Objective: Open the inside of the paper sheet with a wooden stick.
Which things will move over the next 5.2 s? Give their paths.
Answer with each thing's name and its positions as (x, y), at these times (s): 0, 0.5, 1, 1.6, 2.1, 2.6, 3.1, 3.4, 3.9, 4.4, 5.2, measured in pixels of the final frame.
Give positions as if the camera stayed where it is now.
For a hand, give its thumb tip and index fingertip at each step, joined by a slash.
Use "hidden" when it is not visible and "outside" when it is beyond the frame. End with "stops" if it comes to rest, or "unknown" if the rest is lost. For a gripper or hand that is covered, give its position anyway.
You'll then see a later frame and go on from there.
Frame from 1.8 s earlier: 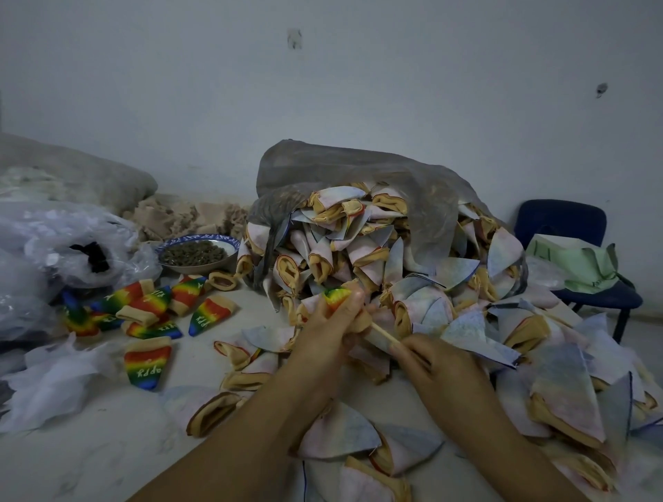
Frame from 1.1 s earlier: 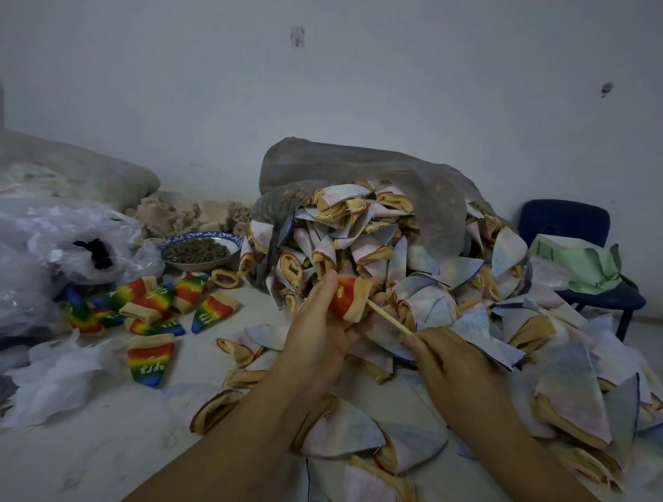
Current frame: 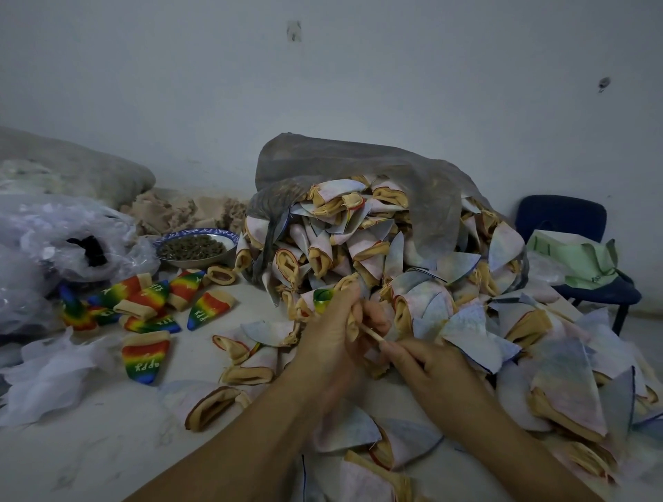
wooden stick: (374, 335) (368, 337) (371, 339) (376, 339) (373, 343) (380, 343) (376, 352) (367, 334) (370, 349) (377, 343) (374, 335)
rainbow triangular sheet: (335, 308) (328, 304) (327, 305) (330, 310) (331, 307) (330, 310) (328, 312) (299, 305) (317, 300) (315, 314) (323, 303)
left hand: (360, 283)/(360, 324) (362, 285)/(366, 325) (358, 294)/(355, 320) (365, 298)/(362, 327) (364, 295)/(371, 336) (377, 312)/(359, 346) (366, 304)/(367, 345) (342, 291)/(343, 315) (357, 298)/(358, 341) (364, 313)/(348, 345) (361, 299)/(380, 322)
right hand: (385, 345)/(376, 365) (380, 345)/(369, 374) (396, 355)/(390, 357) (396, 351)/(390, 361) (378, 351)/(368, 367) (396, 352)/(388, 363) (382, 353)/(371, 364) (397, 348)/(396, 358) (378, 354)/(369, 376) (401, 349)/(389, 359) (387, 345)/(387, 364)

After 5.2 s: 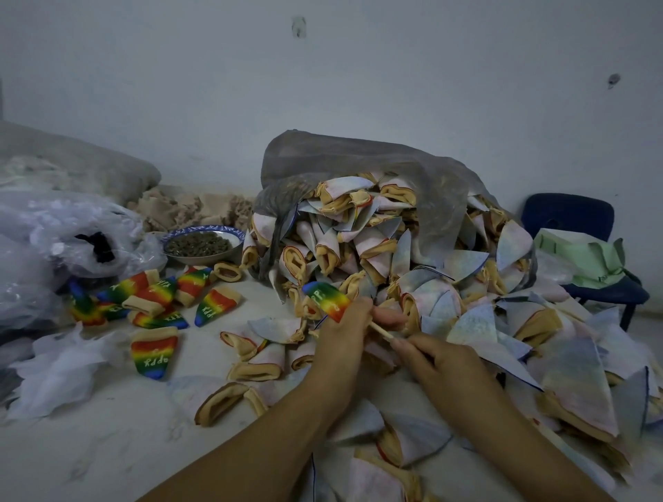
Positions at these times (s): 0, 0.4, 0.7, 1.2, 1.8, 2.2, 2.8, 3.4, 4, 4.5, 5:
wooden stick: (382, 332) (386, 332) (402, 321) (392, 333) (418, 318) (402, 316) (408, 323) (404, 320) (408, 328) (403, 339) (434, 299)
rainbow triangular sheet: (330, 300) (336, 295) (358, 292) (344, 297) (365, 305) (351, 290) (358, 300) (353, 292) (352, 305) (363, 309) (395, 264)
left hand: (369, 297)/(388, 320) (377, 291)/(395, 311) (352, 273)/(374, 282) (354, 280)/(358, 305) (350, 288)/(379, 304) (345, 283)/(356, 290) (354, 291)/(367, 302) (353, 292)/(364, 286) (344, 279)/(360, 280) (361, 286)/(384, 294) (334, 274)/(366, 283)
right hand: (395, 343)/(395, 362) (397, 342)/(397, 365) (411, 335)/(412, 356) (396, 346)/(406, 361) (433, 330)/(439, 349) (427, 337)/(428, 355) (424, 336)/(429, 357) (424, 337)/(430, 363) (428, 345)/(435, 360) (410, 345)/(409, 369) (450, 316)/(437, 329)

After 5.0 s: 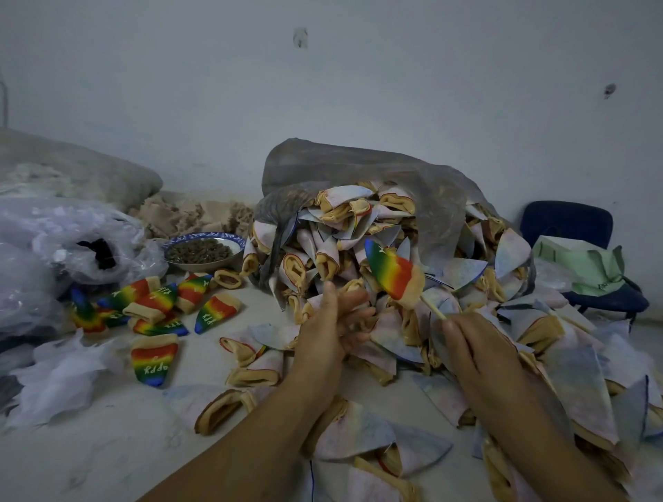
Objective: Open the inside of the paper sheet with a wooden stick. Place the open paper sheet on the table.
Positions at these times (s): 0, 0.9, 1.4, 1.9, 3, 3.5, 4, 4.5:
wooden stick: (433, 307) (416, 324) (415, 320) (379, 334) (420, 281) (442, 277) (436, 280) (434, 281)
rainbow triangular sheet: (394, 272) (371, 299) (367, 296) (337, 289) (401, 313) (382, 290) (229, 282) (229, 282)
left hand: (334, 283)/(365, 291) (359, 290)/(375, 305) (371, 298)/(377, 303) (340, 287)/(349, 286) (398, 311)/(403, 311) (379, 301)/(382, 313) (352, 310)/(360, 289) (346, 305)/(347, 307)
right hand: (449, 325)/(436, 338) (430, 337)/(427, 346) (433, 337)/(429, 347) (409, 357)/(410, 366) (417, 330)/(414, 352) (443, 317)/(423, 343) (443, 322)/(419, 341) (441, 323)/(418, 340)

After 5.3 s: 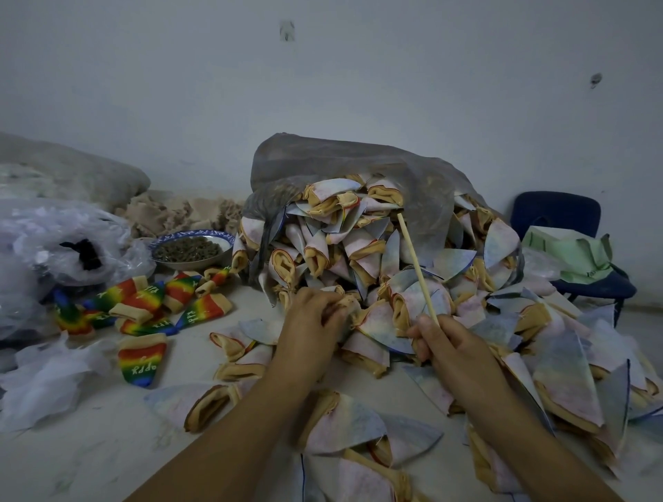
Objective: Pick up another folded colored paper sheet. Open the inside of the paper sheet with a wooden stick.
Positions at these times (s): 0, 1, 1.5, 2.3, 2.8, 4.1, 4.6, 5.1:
wooden stick: (420, 274) (420, 272) (424, 268) (447, 262) (454, 298) (350, 319) (352, 328) (355, 335)
rainbow triangular sheet with pale reverse: (345, 307) (399, 326) (387, 331) (403, 322) (407, 315) (293, 286) (298, 294) (313, 304)
left hand: (342, 303)/(343, 292) (379, 303)/(383, 319) (375, 295)/(381, 311) (387, 317)/(400, 311) (390, 309)/(407, 308) (285, 260)/(311, 266) (302, 268)/(311, 266) (307, 267)/(318, 274)
right hand: (425, 315)/(408, 337) (419, 319)/(406, 322) (411, 311)/(396, 321) (425, 313)/(411, 317) (428, 307)/(413, 316) (387, 346)/(377, 361) (387, 353)/(382, 353) (381, 354)/(369, 346)

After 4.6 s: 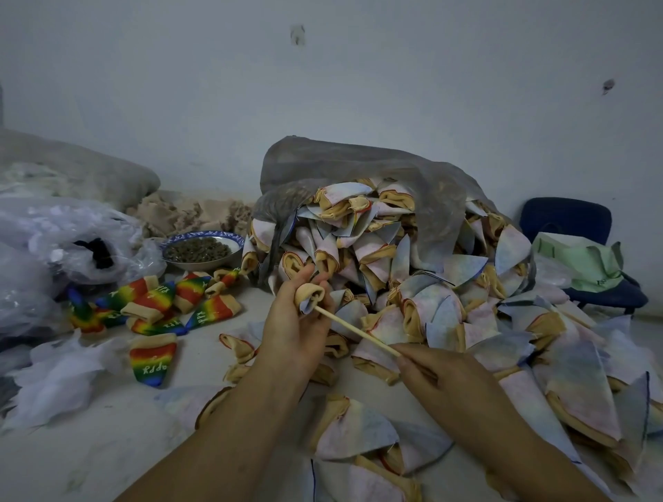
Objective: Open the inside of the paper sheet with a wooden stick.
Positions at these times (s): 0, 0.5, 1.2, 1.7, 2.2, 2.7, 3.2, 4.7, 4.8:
wooden stick: (363, 333) (366, 340) (370, 342) (359, 344) (367, 343) (400, 325) (437, 266) (462, 269) (462, 269)
rainbow triangular sheet with pale reverse: (309, 297) (324, 308) (317, 303) (325, 312) (329, 313) (333, 289) (377, 303) (414, 310) (417, 308)
left hand: (313, 272)/(323, 270) (318, 271)/(329, 278) (332, 282)/(329, 274) (310, 275)/(328, 295) (297, 269)/(333, 305) (319, 267)/(340, 271) (379, 294)/(376, 291) (404, 307)/(418, 311) (407, 306)/(418, 308)
right hand: (399, 359)/(393, 359) (393, 360)/(380, 352) (393, 358)/(386, 359) (380, 362)/(370, 362) (388, 361)/(364, 367) (415, 341)/(434, 365) (422, 311)/(429, 322) (435, 319)/(426, 316) (431, 317)/(425, 316)

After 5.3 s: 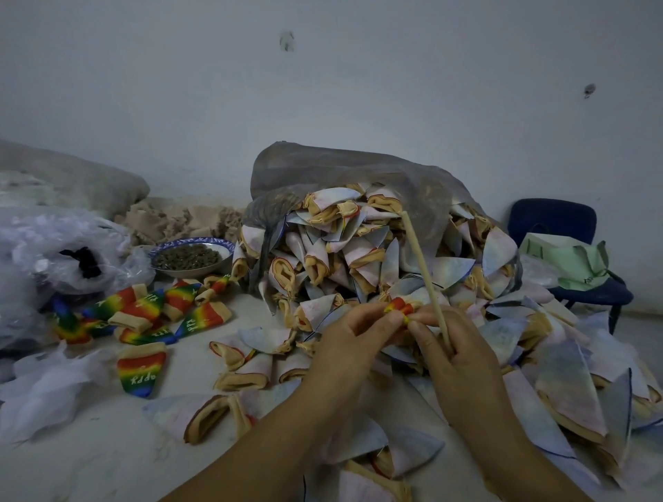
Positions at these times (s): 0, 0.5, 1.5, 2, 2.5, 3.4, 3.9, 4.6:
wooden stick: (427, 279) (447, 273) (430, 302) (365, 333) (370, 342) (363, 344) (365, 347) (368, 335)
rainbow triangular sheet with pale reverse: (399, 309) (401, 321) (376, 334) (309, 319) (320, 322) (315, 322) (321, 326) (322, 321)
left hand: (397, 312)/(402, 303) (388, 312)/(398, 308) (386, 310)/(389, 310) (299, 287)/(313, 290) (299, 281)/(323, 285) (299, 279)/(313, 290) (321, 286)/(324, 282) (325, 282)/(336, 298)
right hand: (414, 323)/(405, 320) (414, 320)/(418, 324) (400, 325)/(390, 334) (408, 354)/(417, 374) (398, 356)/(403, 367) (398, 361)/(400, 373) (396, 359)/(391, 366) (400, 354)/(393, 357)

